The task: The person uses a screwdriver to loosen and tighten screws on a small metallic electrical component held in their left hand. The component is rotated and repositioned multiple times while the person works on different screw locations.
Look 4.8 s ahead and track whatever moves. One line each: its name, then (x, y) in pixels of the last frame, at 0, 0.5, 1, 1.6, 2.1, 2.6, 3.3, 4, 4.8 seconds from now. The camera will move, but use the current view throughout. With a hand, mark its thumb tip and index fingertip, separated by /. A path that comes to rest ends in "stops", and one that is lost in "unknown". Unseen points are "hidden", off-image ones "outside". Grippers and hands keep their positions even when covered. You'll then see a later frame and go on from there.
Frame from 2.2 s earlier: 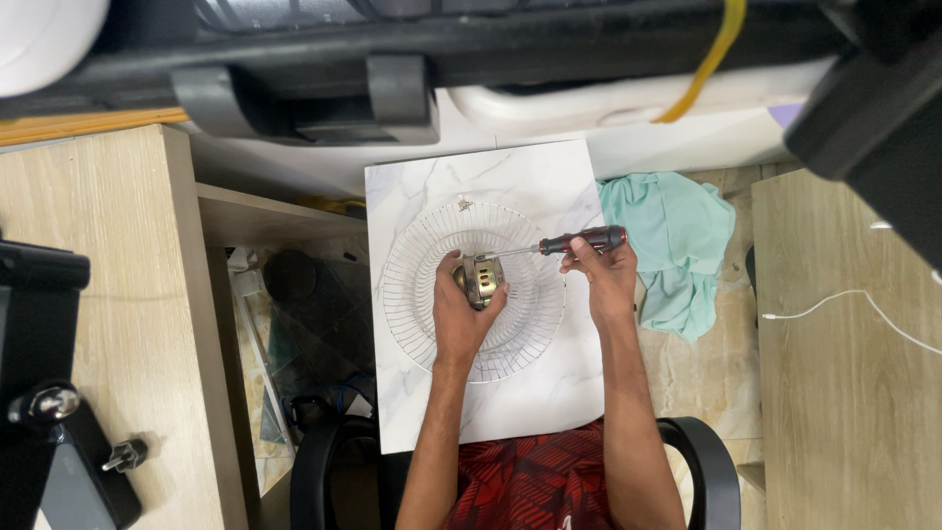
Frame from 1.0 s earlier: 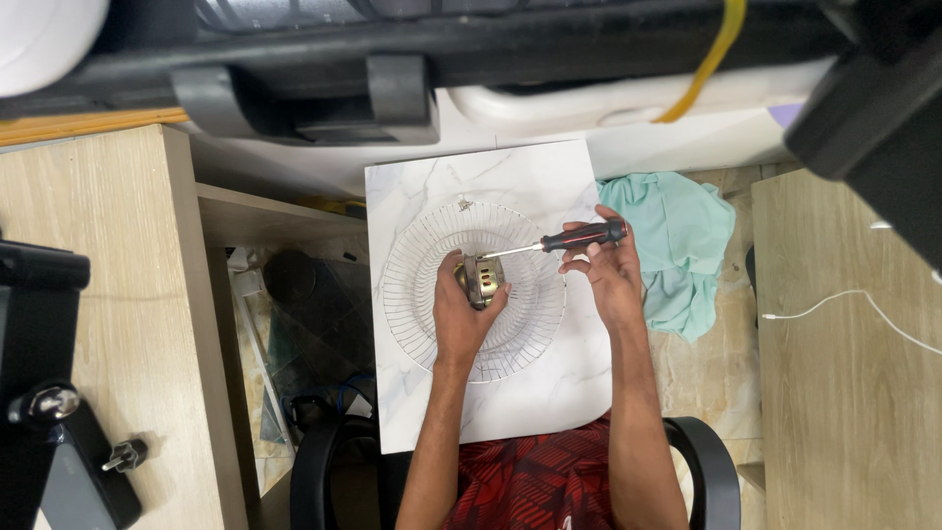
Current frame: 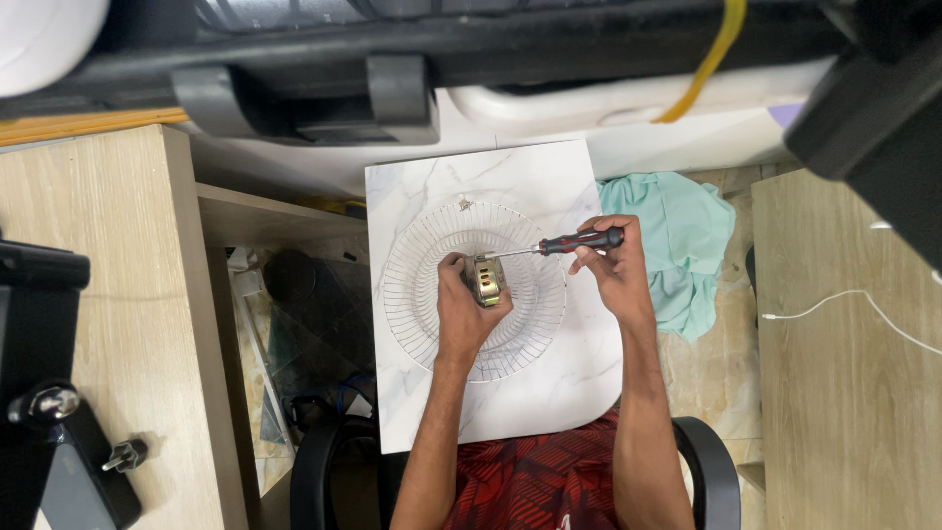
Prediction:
small brass-colored metal fan motor: (484, 280) (484, 278) (484, 281) (482, 280) (491, 269) (492, 258) (499, 258) stops
black and red handled screwdriver: (564, 243) (563, 240) (570, 247) (590, 249) (579, 269) (591, 267) (599, 263) (612, 259) (586, 266)
left hand: (507, 291)/(461, 260) (506, 291)/(462, 262) (503, 292)/(464, 260) (496, 301)/(464, 256) (505, 288)/(468, 246) (492, 287)/(470, 243) (490, 288)/(481, 248) (505, 290)/(497, 259) (504, 297)/(487, 247)
right hand: (579, 247)/(601, 226) (575, 232)/(598, 220) (588, 231)/(607, 230) (618, 239)/(617, 234) (606, 260)/(610, 249) (622, 257)/(622, 251) (636, 245)/(628, 246) (663, 247)/(641, 249) (623, 244)/(609, 256)

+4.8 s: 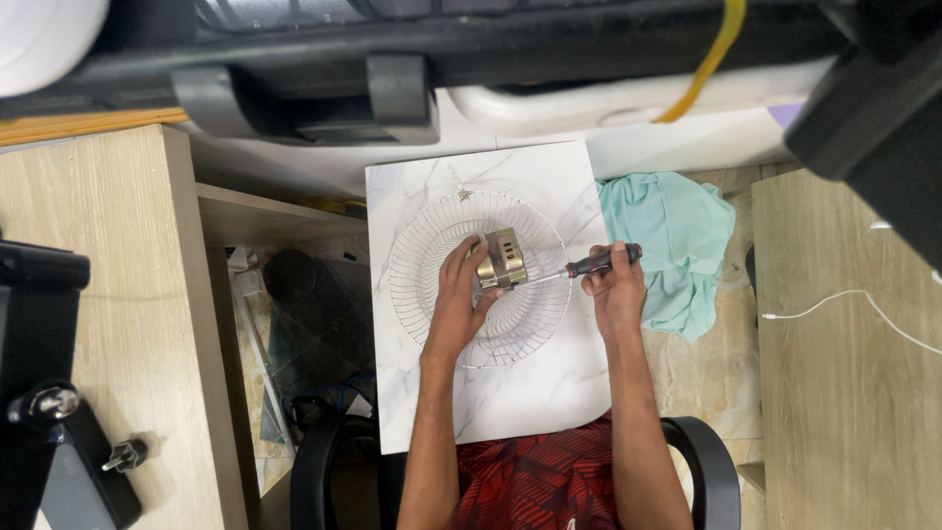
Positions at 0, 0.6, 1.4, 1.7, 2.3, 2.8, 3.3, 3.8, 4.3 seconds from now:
small brass-colored metal fan motor: (502, 258) (507, 256) (482, 270) stops
left hand: (504, 296)/(487, 245) (511, 286)/(489, 245) (481, 300)/(464, 251) (465, 289)/(465, 248) (471, 286)/(460, 247) (465, 277)/(465, 246) (459, 270)/(462, 245) (466, 283)/(464, 244) (469, 282)/(466, 245)
right hand: (622, 243)/(609, 255) (641, 244)/(624, 255) (636, 248)/(619, 253) (623, 249)/(610, 248) (611, 253)/(601, 249) (595, 267)/(600, 248) (595, 277)/(604, 251) (602, 269)/(616, 237) (606, 264)/(622, 228)

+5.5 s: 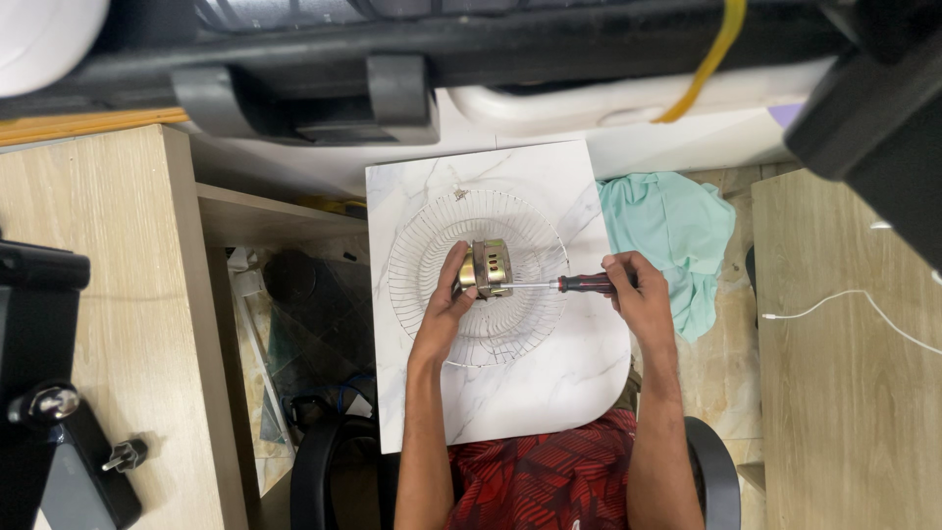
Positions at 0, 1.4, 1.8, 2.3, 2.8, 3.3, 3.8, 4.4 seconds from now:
black and red handled screwdriver: (578, 283) (597, 274) (585, 267) (576, 266) (575, 282) (577, 280) (577, 279) (589, 267)
right hand: (607, 259)/(606, 268) (651, 253)/(640, 249) (640, 253)/(629, 247) (631, 253)/(617, 237) (609, 261)/(606, 268) (605, 263)/(603, 264) (608, 261)/(606, 260) (624, 257)/(619, 246)

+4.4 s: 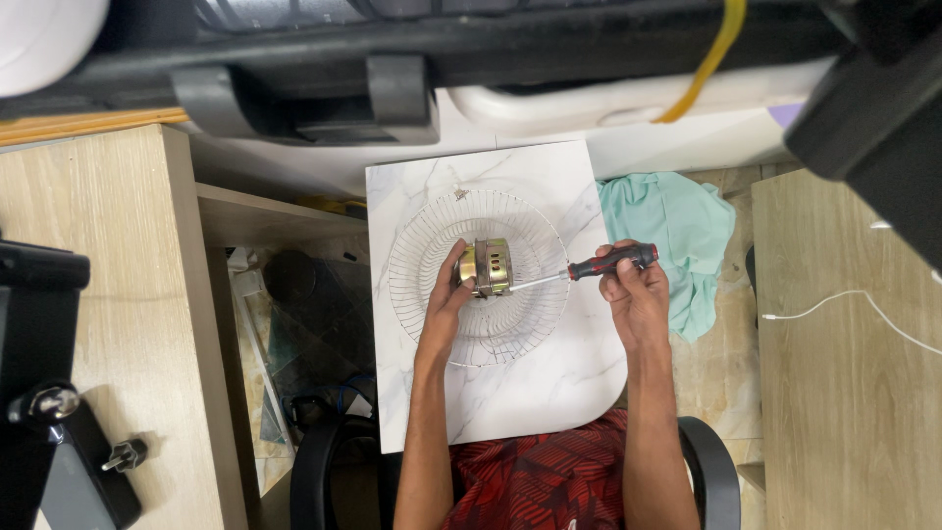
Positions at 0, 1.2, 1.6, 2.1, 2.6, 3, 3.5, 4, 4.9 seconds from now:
right hand: (625, 257)/(620, 246) (609, 254)/(601, 245) (612, 258)/(610, 240) (617, 277)/(619, 251) (610, 274)/(610, 256) (611, 277)/(610, 259) (610, 267)/(608, 257) (604, 280)/(612, 261) (611, 267)/(611, 258)

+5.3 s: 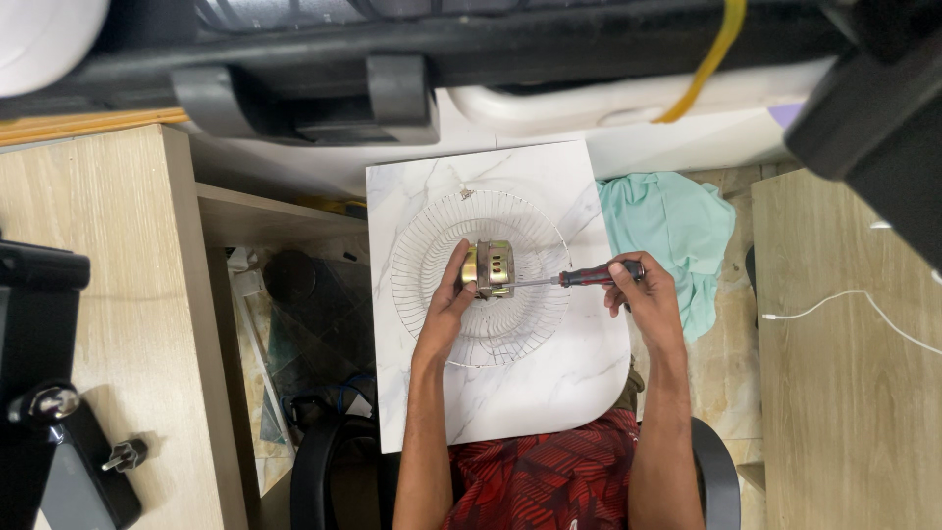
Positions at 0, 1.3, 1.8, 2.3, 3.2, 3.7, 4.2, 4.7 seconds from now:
black and red handled screwdriver: (580, 277) (591, 275) (562, 282) (553, 287) (523, 306) (550, 277) (558, 268) (540, 266)
left hand: (474, 285)/(466, 245) (492, 283)/(471, 245) (502, 286)/(461, 246) (502, 289)/(464, 241) (500, 289)/(466, 242) (511, 290)/(470, 244) (512, 302)/(478, 247) (499, 305)/(466, 252)
right hand: (614, 265)/(610, 264) (609, 276)/(619, 256) (566, 288)/(581, 267) (553, 297)/(570, 271) (502, 324)/(515, 291) (535, 283)/(562, 263) (553, 271)/(570, 254) (535, 272)/(548, 252)

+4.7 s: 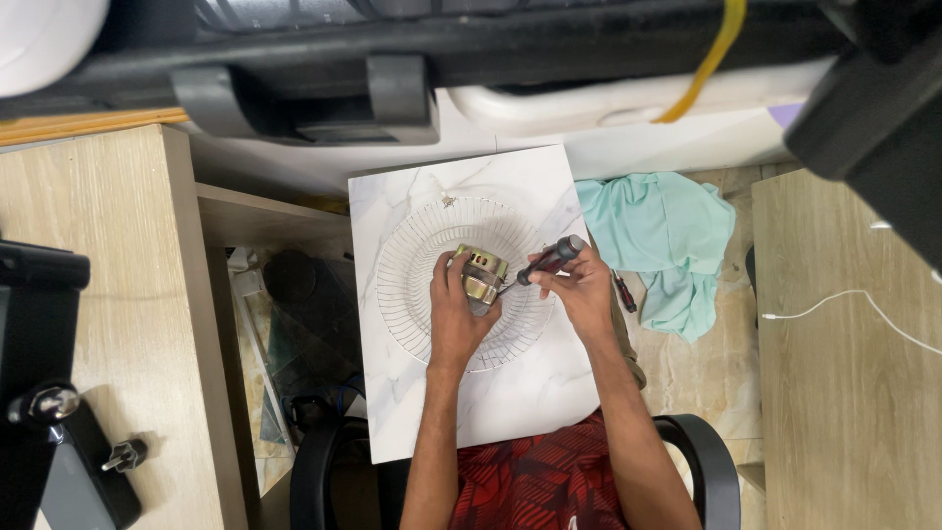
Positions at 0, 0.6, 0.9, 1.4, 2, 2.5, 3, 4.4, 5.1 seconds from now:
black and red handled screwdriver: (539, 266) (541, 267) (543, 271) (549, 276) (552, 276) (563, 276) (574, 269) (579, 263) (584, 260)
left hand: (499, 306)/(465, 252) (505, 309)/(472, 258) (506, 314)/(476, 257) (507, 317)/(478, 260) (510, 317)/(479, 261) (513, 316)/(485, 260) (506, 314)/(480, 261) (504, 294)/(471, 254) (503, 289)/(479, 249)
right hand: (534, 272)/(547, 253) (534, 271)/(549, 247) (530, 274)/(556, 253) (543, 286)/(554, 259) (548, 284)/(556, 256) (562, 265)/(565, 258) (586, 256)/(583, 240) (583, 261)/(598, 251) (598, 257)/(607, 244)

